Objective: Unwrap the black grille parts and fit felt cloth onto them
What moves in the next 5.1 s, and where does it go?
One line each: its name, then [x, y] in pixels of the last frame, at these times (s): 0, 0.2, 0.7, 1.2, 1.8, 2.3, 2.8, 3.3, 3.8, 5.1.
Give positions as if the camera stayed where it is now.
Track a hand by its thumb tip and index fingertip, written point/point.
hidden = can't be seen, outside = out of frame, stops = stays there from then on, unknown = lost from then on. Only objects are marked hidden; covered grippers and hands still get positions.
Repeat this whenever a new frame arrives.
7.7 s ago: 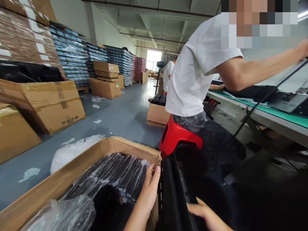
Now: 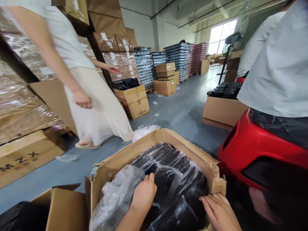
black grille part: [174, 215] [163, 184] [148, 198] [145, 192] [152, 192] [158, 205] [159, 204] [163, 209] [146, 203] [155, 200]
clear plastic bag: [174, 215] [162, 181] [146, 192] [143, 189] [151, 190] [157, 202] [158, 201] [166, 203] [206, 170] hidden
bundle of crumpled clear plastic bags: [116, 198] [116, 198] [116, 198] [116, 198] [116, 198] [116, 198] [116, 198] [116, 198] [116, 198] [121, 213]
left hand: [150, 185]/[153, 181] [148, 185]/[148, 176] [129, 177]/[131, 183] [119, 174]/[123, 173] [114, 177]/[125, 180] [133, 196]/[130, 201] [134, 195]/[135, 202] [141, 199]/[138, 201] [132, 201]/[139, 196] unknown
right hand: [202, 202]/[200, 204] [180, 193]/[176, 180] [158, 205]/[155, 204] [160, 201]/[162, 201] [166, 189]/[171, 194] [173, 186]/[173, 193] [180, 180]/[176, 179] [184, 178]/[181, 180] [226, 160]/[223, 164] [181, 192]/[179, 192]

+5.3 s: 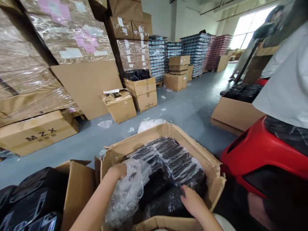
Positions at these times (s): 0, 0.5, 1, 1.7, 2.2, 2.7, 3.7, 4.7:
black grille part: [166, 204] [177, 200] [174, 198] [160, 186] [156, 180] [152, 184] [155, 189] hidden
clear plastic bag: [166, 204] [177, 200] [175, 193] [161, 182] [153, 177] [144, 178] [126, 187] hidden
bundle of crumpled clear plastic bags: [128, 191] [119, 193] [119, 193] [119, 193] [119, 193] [119, 193] [123, 194] [126, 184]
left hand: [134, 163]/[134, 160] [167, 226]/[171, 187] [165, 198]/[169, 183] [158, 169]/[159, 163] [139, 158]/[141, 161] [127, 153]/[129, 160] [124, 172]/[124, 175] [171, 204]/[171, 188]
right hand: [183, 194]/[178, 188] [189, 184]/[186, 184] [187, 185]/[184, 183] [168, 177]/[165, 175] [166, 193]/[163, 187] [163, 192]/[164, 193] [164, 178]/[160, 175] [178, 188]/[173, 186]

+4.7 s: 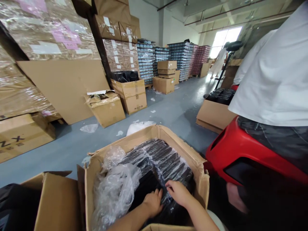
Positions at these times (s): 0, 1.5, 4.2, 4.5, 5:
bundle of crumpled clear plastic bags: [116, 192] [116, 192] hidden [79, 209] [79, 209]
black grille part in clear bag: [167, 204] [147, 199] hidden hidden hidden
black grille part: hidden hidden [146, 219] [143, 223] [142, 210]
clear plastic bag: hidden hidden [146, 219] [143, 223] [141, 205]
left hand: [162, 208]/[162, 191] [137, 185]/[138, 188] unknown
right hand: [169, 190]/[164, 188] [158, 213]/[152, 197] [161, 206]/[153, 203] [147, 218]/[138, 212] [157, 213]/[147, 190]

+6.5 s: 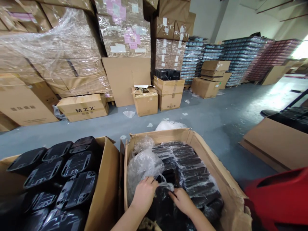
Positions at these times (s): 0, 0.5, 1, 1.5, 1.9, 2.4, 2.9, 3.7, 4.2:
black grille part: [163, 200] [168, 180] [165, 182] [161, 184] [163, 184] [188, 170] [169, 181] hidden hidden
clear plastic bag: [163, 194] [170, 177] [166, 181] [161, 182] [156, 182] [142, 168] hidden hidden hidden
clear plastic bag: hidden hidden hidden hidden hidden [156, 196] [156, 198] [154, 199] [147, 179]
left hand: [156, 185]/[159, 189] [156, 188]/[151, 172] [148, 170]/[146, 178] [144, 163]/[145, 168] [142, 165]/[143, 168] [129, 160]/[130, 167] [149, 210]/[155, 201] [153, 219]/[156, 222] [141, 165]/[144, 167]
right hand: [169, 193]/[170, 199] [176, 181]/[175, 180] [181, 178]/[181, 175] [175, 183]/[173, 182] [176, 182]/[171, 184] [200, 173]/[197, 172] [180, 182]/[180, 175] [155, 202]/[151, 191] [165, 191]/[163, 185]

